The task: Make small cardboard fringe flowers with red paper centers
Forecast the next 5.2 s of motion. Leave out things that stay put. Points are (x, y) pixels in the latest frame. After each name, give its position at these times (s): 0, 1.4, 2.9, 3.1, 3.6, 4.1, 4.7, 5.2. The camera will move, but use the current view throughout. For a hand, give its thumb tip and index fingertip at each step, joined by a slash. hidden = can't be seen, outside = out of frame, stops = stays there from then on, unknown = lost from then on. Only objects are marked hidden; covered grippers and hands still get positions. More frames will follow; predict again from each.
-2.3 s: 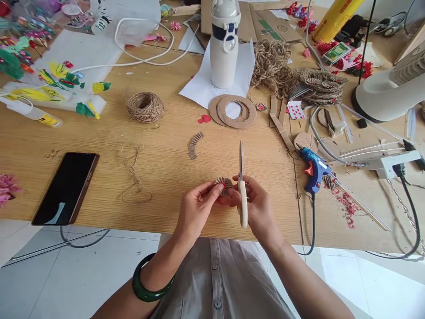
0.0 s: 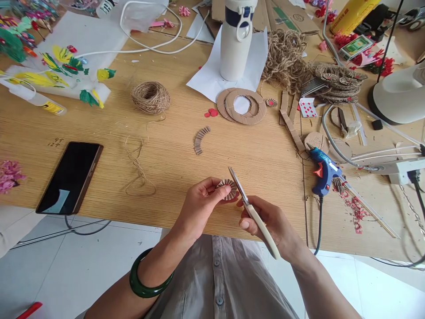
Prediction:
white-handled scissors: (250, 208) (251, 215) stops
cardboard fringe flower with red center: (229, 190) (228, 194) (224, 194) stops
left hand: (233, 186)/(231, 189) (233, 189)/(231, 194) (230, 191)/(227, 195) (231, 191)/(229, 196) (232, 194)/(229, 199) stops
right hand: (236, 222)/(238, 210) (238, 230)/(239, 218) (238, 230)/(243, 219) (240, 232)/(244, 222) stops

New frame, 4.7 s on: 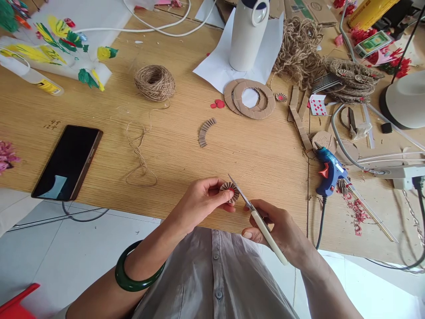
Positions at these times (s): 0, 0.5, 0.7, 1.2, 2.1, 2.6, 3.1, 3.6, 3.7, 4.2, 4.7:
white-handled scissors: (254, 214) (256, 214) (256, 215) (264, 205) (257, 200) (253, 210) (252, 209) (260, 202) (265, 189) (276, 177) (294, 180)
cardboard fringe flower with red center: (230, 192) (230, 192) (229, 192) (230, 192) (230, 186) (230, 189) (231, 189) (226, 184) (224, 182) (224, 169) (229, 170)
left hand: (237, 191)/(233, 197) (236, 190)/(235, 195) (235, 190)/(234, 196) (236, 191)/(234, 198) (235, 183)/(232, 190) (238, 187)/(236, 191) (241, 187)/(238, 192) (233, 182)/(231, 187) (231, 179)/(231, 182) (221, 167)/(228, 171) (226, 164)/(234, 168)
right hand: (241, 231)/(244, 216) (242, 230)/(245, 218) (242, 230)/(247, 219) (246, 214)/(250, 203) (240, 211)/(243, 199) (239, 225)/(242, 213) (237, 224)/(241, 214) (247, 208)/(253, 201) (259, 196)/(263, 187) (280, 179)/(279, 170) (233, 162)/(233, 168)

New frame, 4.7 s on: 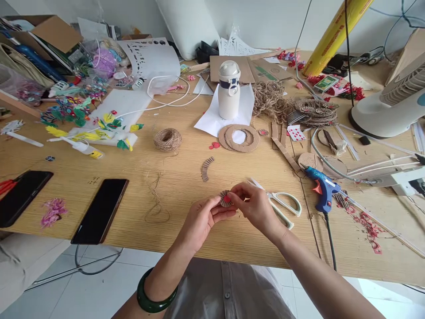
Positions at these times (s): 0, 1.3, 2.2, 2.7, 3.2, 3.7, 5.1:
white-handled scissors: (275, 201) (275, 201) (275, 201) (275, 201) (275, 201) (276, 201) (247, 227)
cardboard fringe flower with red center: (226, 198) (230, 172) (231, 171) (238, 165) (222, 167) (220, 175) (229, 205)
left hand: (222, 194)/(230, 197) (233, 172)/(233, 176) (219, 160)/(230, 162) (218, 163)/(219, 158) (226, 165)/(228, 166) (225, 173)/(227, 175) (232, 200)/(230, 203)
right hand: (228, 192)/(230, 196) (236, 168)/(232, 178) (237, 165)/(236, 175) (245, 164)/(244, 170) (248, 166)/(244, 168) (283, 213)/(281, 202) (237, 236)/(237, 222)

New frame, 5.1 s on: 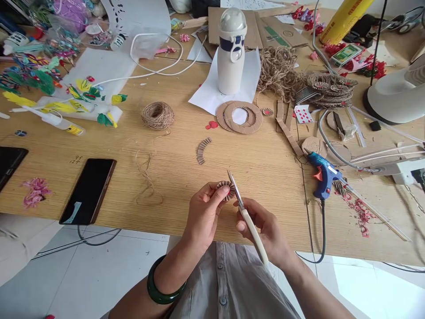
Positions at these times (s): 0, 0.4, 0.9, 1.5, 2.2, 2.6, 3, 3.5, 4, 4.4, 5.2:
white-handled scissors: (245, 214) (244, 213) (244, 216) (243, 217) (247, 218) (247, 219) (247, 219) (248, 220) (248, 220) (248, 220) (250, 223)
cardboard fringe flower with red center: (226, 191) (225, 191) (225, 193) (224, 196) (223, 196) (226, 198) stops
left hand: (230, 185)/(227, 188) (229, 186)/(227, 189) (229, 188)/(228, 191) (231, 191)/(230, 195) (228, 192)/(228, 196) (231, 195)/(232, 200) (232, 196)/(233, 201) (231, 196)/(231, 202) (230, 194)/(230, 199) (232, 194)/(231, 201) (231, 195)/(230, 205)
right hand: (234, 222)/(233, 207) (235, 221)/(233, 208) (235, 227)/(235, 212) (236, 228)/(233, 211) (239, 229)/(239, 215) (240, 236)/(238, 216) (240, 235)/(236, 214) (240, 235)/(239, 218) (241, 237)/(241, 219) (240, 238)/(239, 217) (242, 240)/(241, 222)

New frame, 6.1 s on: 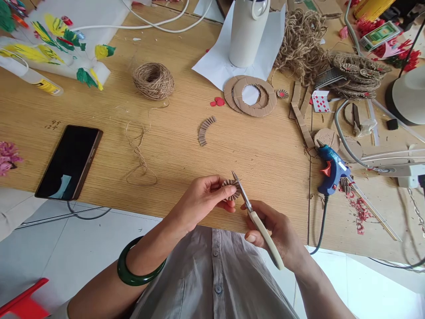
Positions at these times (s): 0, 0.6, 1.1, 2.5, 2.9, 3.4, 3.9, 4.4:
right hand: (243, 233)/(239, 212) (242, 233)/(241, 213) (245, 241)/(239, 215) (247, 242)/(242, 213) (243, 239)/(239, 213) (242, 238)/(242, 213) (249, 238)/(245, 210) (246, 242)/(242, 215)

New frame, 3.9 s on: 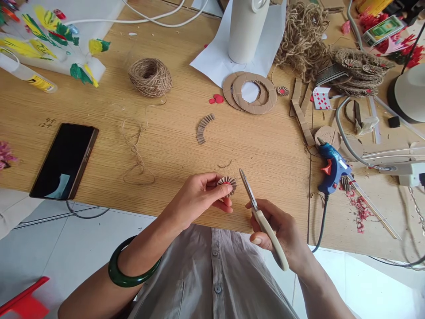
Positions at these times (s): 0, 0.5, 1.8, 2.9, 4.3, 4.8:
white-handled scissors: (259, 214) (255, 216) (258, 216) (257, 218) (253, 220) (264, 205)
cardboard fringe flower with red center: (227, 186) (231, 190) (230, 189) (231, 194) (227, 197) (229, 186)
left hand: (237, 185)/(232, 192) (241, 190)/(237, 196) (236, 187)/(232, 196) (237, 191)/(233, 198) (234, 196)/(229, 204) (233, 183)/(232, 190)
right hand: (249, 238)/(244, 210) (245, 243)/(241, 214) (247, 243)/(245, 212) (247, 248)/(243, 215) (242, 247)/(240, 218) (252, 211)/(255, 198)

